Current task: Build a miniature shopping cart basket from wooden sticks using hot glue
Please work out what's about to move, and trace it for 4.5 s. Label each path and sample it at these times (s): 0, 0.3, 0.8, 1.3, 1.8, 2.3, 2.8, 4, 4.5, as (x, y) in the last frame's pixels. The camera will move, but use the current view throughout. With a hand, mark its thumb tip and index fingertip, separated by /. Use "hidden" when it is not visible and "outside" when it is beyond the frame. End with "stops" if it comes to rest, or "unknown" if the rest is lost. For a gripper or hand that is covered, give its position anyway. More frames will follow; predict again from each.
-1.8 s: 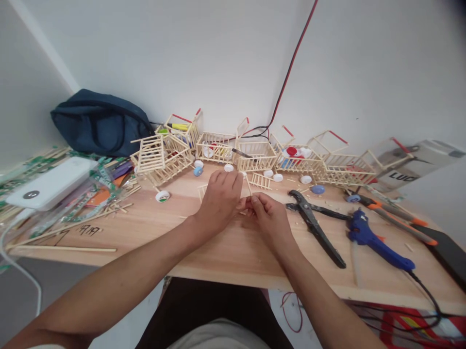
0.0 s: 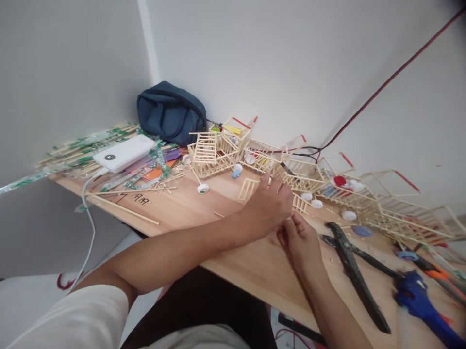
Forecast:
ladder-like wooden stick panel: (261, 195) (263, 195) (266, 195) (287, 188) (291, 188) (288, 187) (288, 189) (271, 195) (270, 197)
left hand: (287, 202)/(285, 195) (285, 205)/(286, 194) (290, 210)/(292, 192) (265, 166)/(266, 170) (271, 178)/(272, 180) (276, 185)/(269, 182) (277, 180)/(272, 163) (281, 210)/(292, 191) (281, 210)/(290, 194)

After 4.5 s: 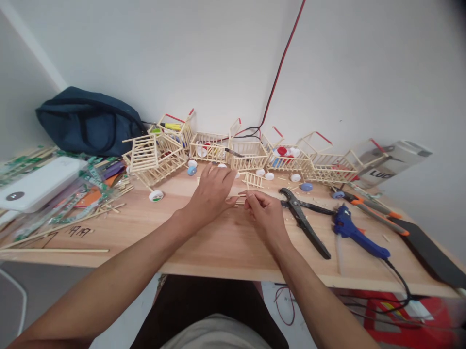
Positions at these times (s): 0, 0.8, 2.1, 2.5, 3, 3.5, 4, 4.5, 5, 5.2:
left hand: (234, 194)/(238, 177) (184, 139)/(193, 130) (227, 181)/(228, 187) stops
right hand: (248, 194)/(244, 207) (254, 189)/(249, 202) (245, 196)/(240, 203) (247, 196)/(244, 203) (245, 196)/(244, 205) (247, 194)/(239, 198) (251, 191)/(242, 195) stops

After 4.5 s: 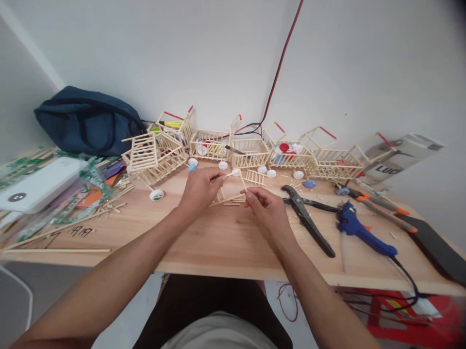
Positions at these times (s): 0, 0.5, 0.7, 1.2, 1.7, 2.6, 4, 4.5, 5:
left hand: (225, 178)/(225, 185) (225, 179)/(225, 187) (225, 180)/(225, 186) (224, 179)/(227, 184) (230, 175)/(232, 177) (228, 178)/(229, 186) stops
right hand: (247, 193)/(242, 194) (249, 195)/(242, 191) (249, 195)/(242, 192) (251, 196)/(242, 191) (257, 191)/(247, 187) (249, 194)/(243, 195) (247, 198)/(243, 205) stops

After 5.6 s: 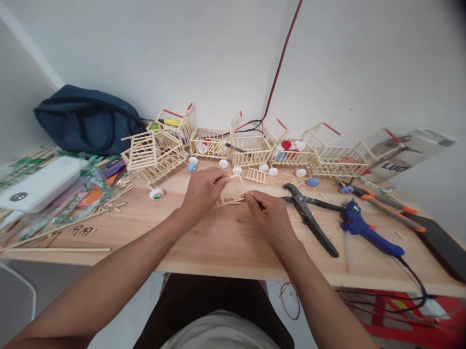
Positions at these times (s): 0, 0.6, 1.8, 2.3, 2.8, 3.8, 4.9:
ladder-like wooden stick panel: (222, 191) (222, 191) (231, 153) (239, 146) (236, 162) (231, 169) (230, 164)
left hand: (228, 179)/(227, 186) (228, 179)/(227, 186) (239, 139)/(239, 146) (246, 135)/(246, 141) (242, 147)/(243, 155) (242, 154)/(239, 162) (238, 152)/(240, 155)
right hand: (248, 197)/(244, 206) (247, 197)/(247, 210) (260, 158)/(260, 174) (267, 156)/(260, 162) (263, 166)/(261, 177) (260, 171)/(266, 183) (266, 158)/(259, 169)

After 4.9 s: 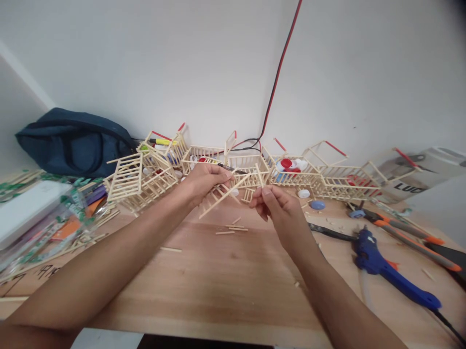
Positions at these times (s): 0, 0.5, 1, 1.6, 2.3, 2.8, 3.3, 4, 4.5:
ladder-like wooden stick panel: (223, 191) (224, 195) (223, 195) (231, 196) (230, 196) (230, 196) (229, 197) (228, 199) (227, 200)
left hand: (233, 176)/(234, 181) (235, 179)/(234, 185) (233, 180)/(233, 186) (238, 175)/(236, 181) (243, 176)/(240, 181) (243, 176)/(240, 183) (242, 177)/(239, 185) (238, 181)/(237, 188) (238, 181)/(236, 189)
right hand: (263, 187)/(255, 198) (257, 190)/(252, 203) (259, 190)/(252, 202) (269, 188)/(261, 196) (267, 191)/(268, 207) (266, 193)/(275, 210) (265, 194)/(275, 211) (262, 200)/(267, 217) (261, 202)/(254, 213)

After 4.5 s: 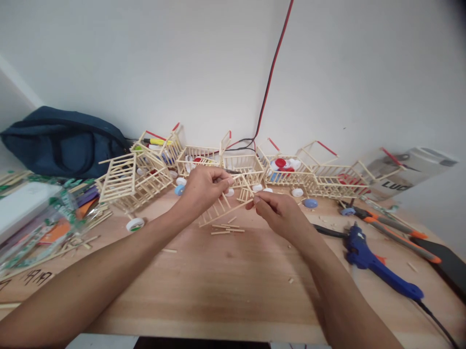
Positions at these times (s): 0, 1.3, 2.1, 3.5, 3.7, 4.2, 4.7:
ladder-like wooden stick panel: (222, 200) (223, 200) (226, 194) (218, 214) stops
left hand: (233, 181)/(230, 189) (231, 181)/(228, 193) (243, 199)/(235, 185) (233, 227)/(232, 198) (232, 227)/(232, 199) (230, 222)/(228, 200) (230, 221)/(228, 200)
right hand: (255, 202)/(249, 212) (251, 199)/(246, 211) (255, 195)/(248, 207) (257, 209)/(254, 216) (257, 210)/(255, 218) (250, 218)/(246, 226) (247, 220)/(252, 239)

